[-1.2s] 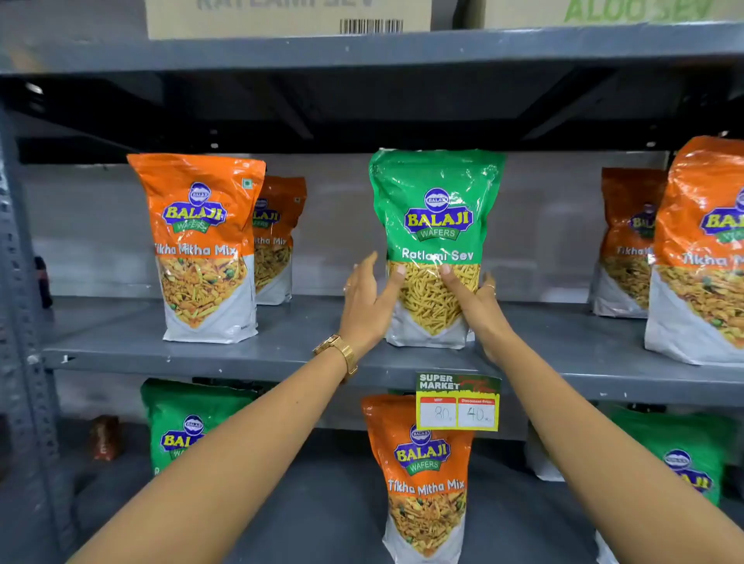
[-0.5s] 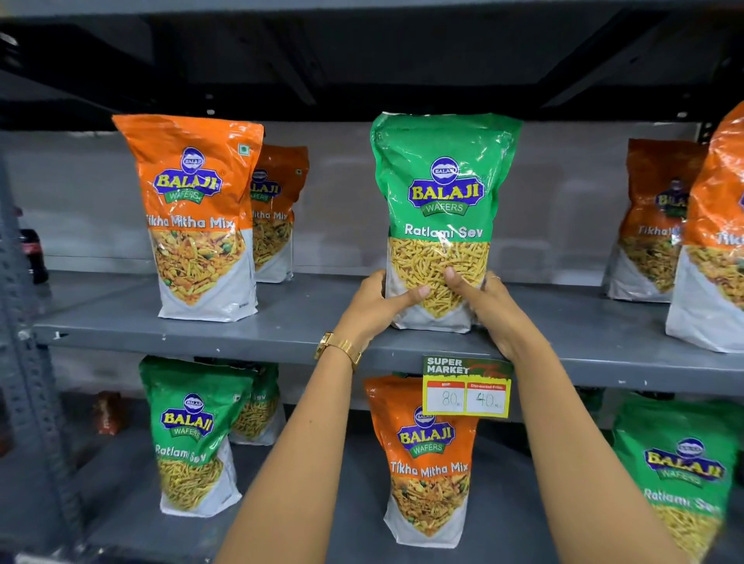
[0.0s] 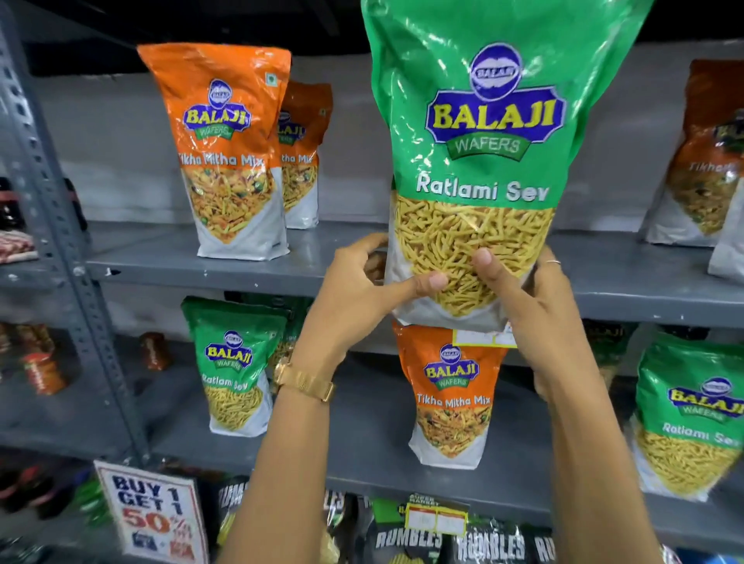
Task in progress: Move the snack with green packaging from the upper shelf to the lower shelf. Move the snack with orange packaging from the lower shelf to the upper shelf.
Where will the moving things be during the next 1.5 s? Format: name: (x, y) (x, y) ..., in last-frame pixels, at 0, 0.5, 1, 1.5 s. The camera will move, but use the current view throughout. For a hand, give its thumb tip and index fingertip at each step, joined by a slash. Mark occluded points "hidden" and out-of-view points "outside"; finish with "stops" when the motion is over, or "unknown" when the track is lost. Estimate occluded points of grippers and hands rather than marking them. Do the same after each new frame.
green Balaji Ratlami Sev bag: (482, 145) (377, 376) (345, 388) (346, 375)
left hand: (444, 283)/(423, 244) (355, 462)/(337, 408) (336, 448)/(320, 416) (341, 439)/(303, 410)
right hand: (478, 254)/(482, 239) (371, 456)/(395, 407) (345, 442)/(361, 418) (367, 437)/(386, 417)

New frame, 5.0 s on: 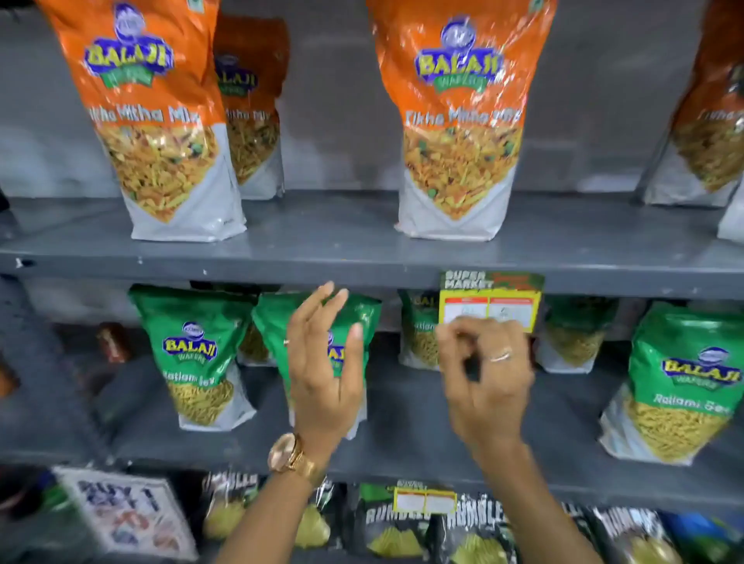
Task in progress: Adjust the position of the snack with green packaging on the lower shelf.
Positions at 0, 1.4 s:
green Balaji Ratlami Sev bag: (325, 358) (444, 364)
left hand: (352, 326)/(341, 293) (433, 419)/(411, 404)
right hand: (451, 325)/(448, 333) (458, 415)/(471, 399)

